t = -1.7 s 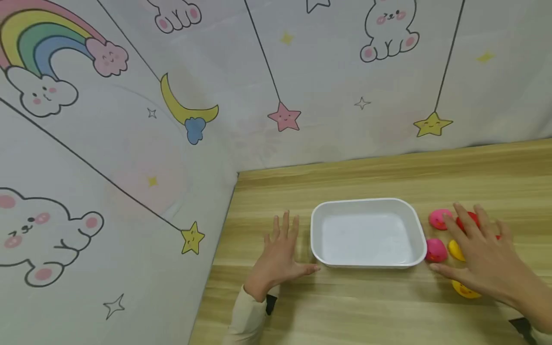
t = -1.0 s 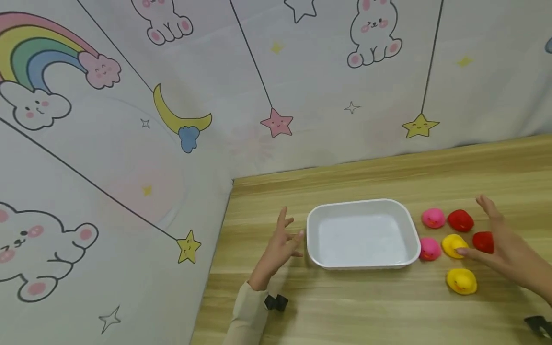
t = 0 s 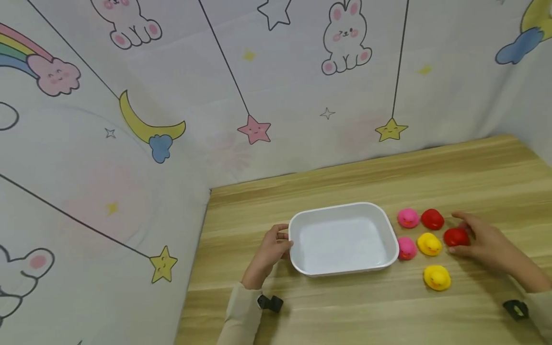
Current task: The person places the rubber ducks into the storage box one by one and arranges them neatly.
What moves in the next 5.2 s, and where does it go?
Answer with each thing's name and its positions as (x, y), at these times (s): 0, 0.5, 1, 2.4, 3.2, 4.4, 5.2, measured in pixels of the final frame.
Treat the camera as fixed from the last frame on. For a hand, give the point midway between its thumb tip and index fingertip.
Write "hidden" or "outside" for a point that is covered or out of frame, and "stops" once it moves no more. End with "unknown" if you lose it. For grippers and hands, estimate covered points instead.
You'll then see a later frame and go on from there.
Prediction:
red rubber duck: (456, 238) (452, 235) (444, 221) (366, 203) (334, 203) (302, 227) (308, 237)
right hand: (440, 232) (437, 233) (428, 219) (357, 204) (325, 204) (295, 227) (302, 237)

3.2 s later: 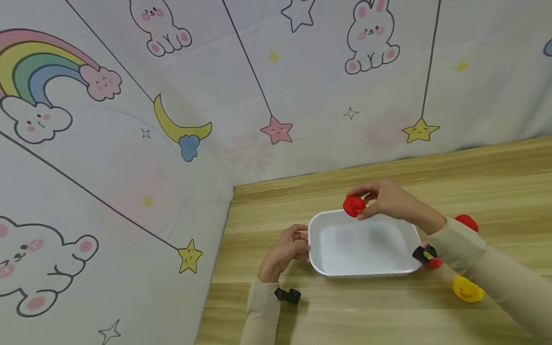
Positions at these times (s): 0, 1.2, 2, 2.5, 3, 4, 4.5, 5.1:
red rubber duck: (354, 205) (322, 228) (328, 239) stops
right hand: (346, 205) (315, 228) (322, 238) (325, 230) (335, 216) (404, 200) (435, 210) (453, 224)

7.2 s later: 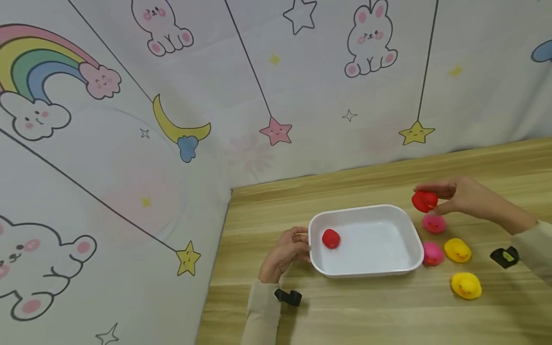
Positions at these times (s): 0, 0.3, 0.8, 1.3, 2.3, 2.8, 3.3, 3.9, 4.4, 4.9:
red rubber duck: (424, 200) (406, 199) (380, 201) (356, 206) (345, 230) (355, 234) stops
right hand: (412, 201) (395, 200) (370, 201) (349, 205) (338, 229) (349, 236) (355, 234) (358, 215) (391, 198) (427, 212)

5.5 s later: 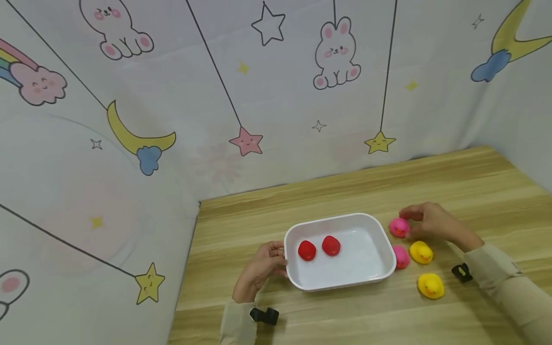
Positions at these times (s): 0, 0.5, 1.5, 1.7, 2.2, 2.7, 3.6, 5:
pink rubber duck: (399, 227) (397, 227) (405, 214) (403, 212) (391, 210) (364, 219) (355, 238) (357, 241)
right hand: (393, 225) (389, 227) (397, 212) (395, 210) (382, 210) (357, 220) (350, 236) (402, 242)

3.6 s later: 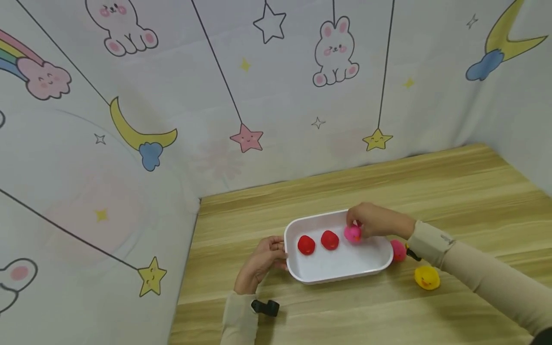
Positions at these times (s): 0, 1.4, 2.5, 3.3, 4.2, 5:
yellow rubber duck: (417, 246) (417, 246) (415, 234) (378, 217) (317, 236) (310, 260)
right hand: (348, 231) (398, 237) (405, 231) (369, 217) (310, 234) (302, 259)

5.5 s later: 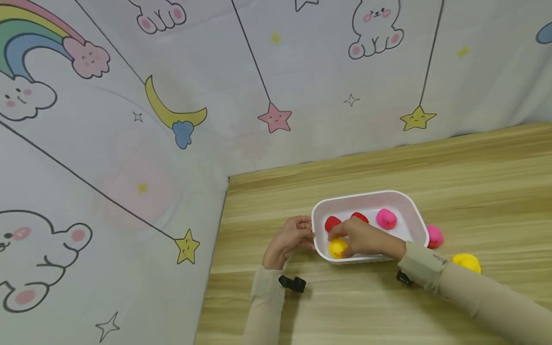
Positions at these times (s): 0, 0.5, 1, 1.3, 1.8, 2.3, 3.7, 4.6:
pink rubber duck: (435, 237) (435, 237) (435, 237) (435, 237) (435, 237) (435, 237) (436, 234) (439, 220)
right hand: (329, 247) (334, 245) (363, 232) (387, 223) (425, 221) (423, 234) (425, 237) (430, 220)

